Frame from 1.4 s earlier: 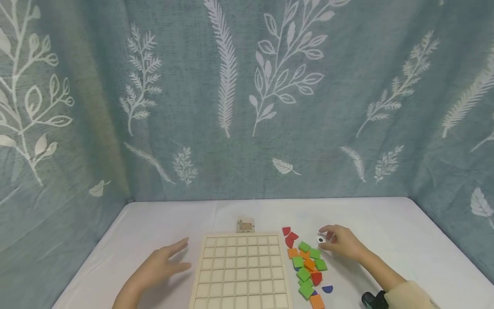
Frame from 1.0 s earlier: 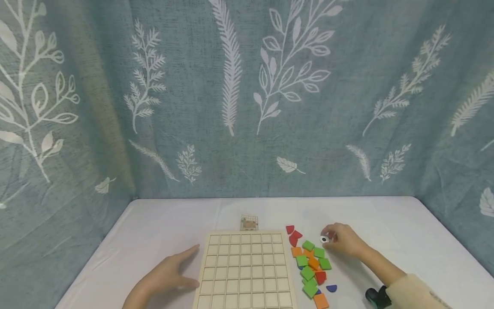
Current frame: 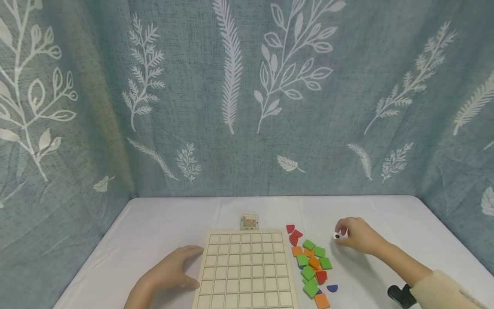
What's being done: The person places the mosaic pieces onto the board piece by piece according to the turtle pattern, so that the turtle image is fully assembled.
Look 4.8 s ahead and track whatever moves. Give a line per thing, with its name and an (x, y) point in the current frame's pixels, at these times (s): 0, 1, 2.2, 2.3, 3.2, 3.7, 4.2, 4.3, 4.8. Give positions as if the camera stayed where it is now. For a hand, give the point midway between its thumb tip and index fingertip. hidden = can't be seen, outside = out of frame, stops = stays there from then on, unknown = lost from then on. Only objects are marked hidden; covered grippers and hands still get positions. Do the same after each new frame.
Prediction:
white round eye piece: (338, 236) (334, 240) (240, 243) (235, 245) (212, 249) stops
right hand: (323, 236) (319, 240) (229, 243) (224, 245) (201, 249) (202, 249) (203, 251) (203, 250) (209, 247)

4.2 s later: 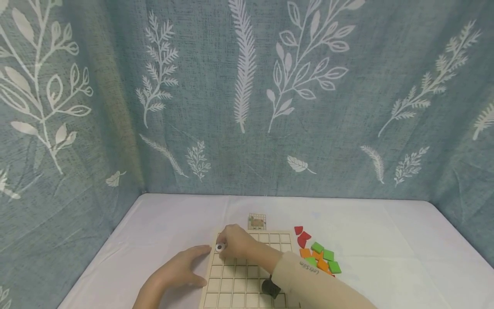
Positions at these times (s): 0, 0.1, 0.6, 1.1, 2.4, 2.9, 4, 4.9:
green square tile: (329, 256) (329, 256) (329, 256) hidden (328, 254) (329, 254) (332, 250) (311, 247)
right hand: (210, 249) (211, 249) (216, 245) (240, 253) (311, 248) (313, 252) (316, 250) (295, 247)

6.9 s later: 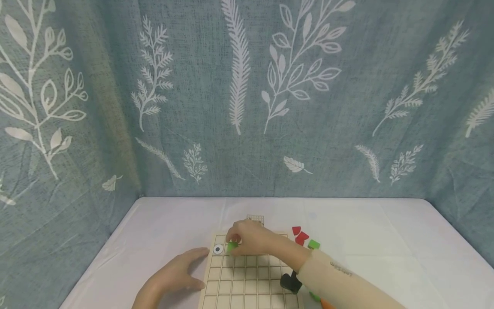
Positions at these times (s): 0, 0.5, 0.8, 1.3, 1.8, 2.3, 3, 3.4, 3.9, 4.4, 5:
green square tile: (232, 246) (220, 251) (217, 255) (216, 258) stops
right hand: (220, 245) (208, 251) (204, 255) (203, 257) (204, 259) (206, 261) (226, 263) (246, 251) (282, 235) (294, 233) (290, 234)

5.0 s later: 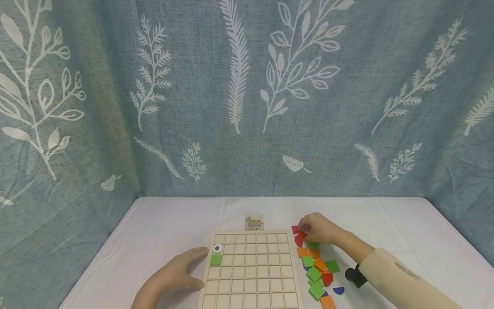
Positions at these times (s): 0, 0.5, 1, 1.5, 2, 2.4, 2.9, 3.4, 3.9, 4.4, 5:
red quarter-circle tile: (302, 234) (300, 235) (300, 233) (303, 232) (309, 232) (298, 233) (262, 233) (233, 245) (230, 244) (230, 245) (227, 249)
right hand: (289, 233) (288, 235) (288, 232) (293, 229) (296, 228) (287, 228) (252, 230) (226, 239) (223, 239) (223, 242) (223, 246)

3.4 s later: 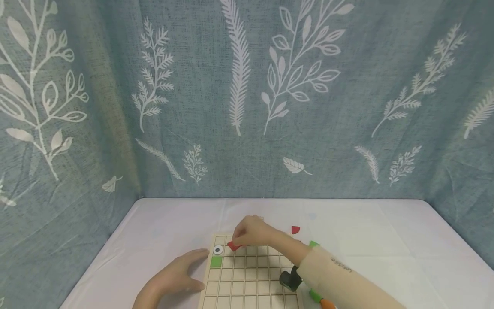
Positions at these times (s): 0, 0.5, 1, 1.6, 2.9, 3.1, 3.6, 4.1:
right hand: (227, 241) (223, 240) (223, 243) (223, 247) (221, 247) (221, 247) (252, 243) (296, 238)

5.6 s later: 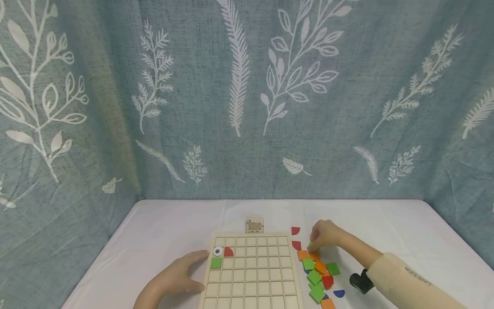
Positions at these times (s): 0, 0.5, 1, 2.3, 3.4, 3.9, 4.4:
green square tile: (314, 245) (318, 241) (323, 246) (252, 247) (231, 257) (228, 261) (227, 262)
right hand: (299, 243) (304, 239) (305, 244) (241, 245) (220, 258) (216, 261) (215, 261)

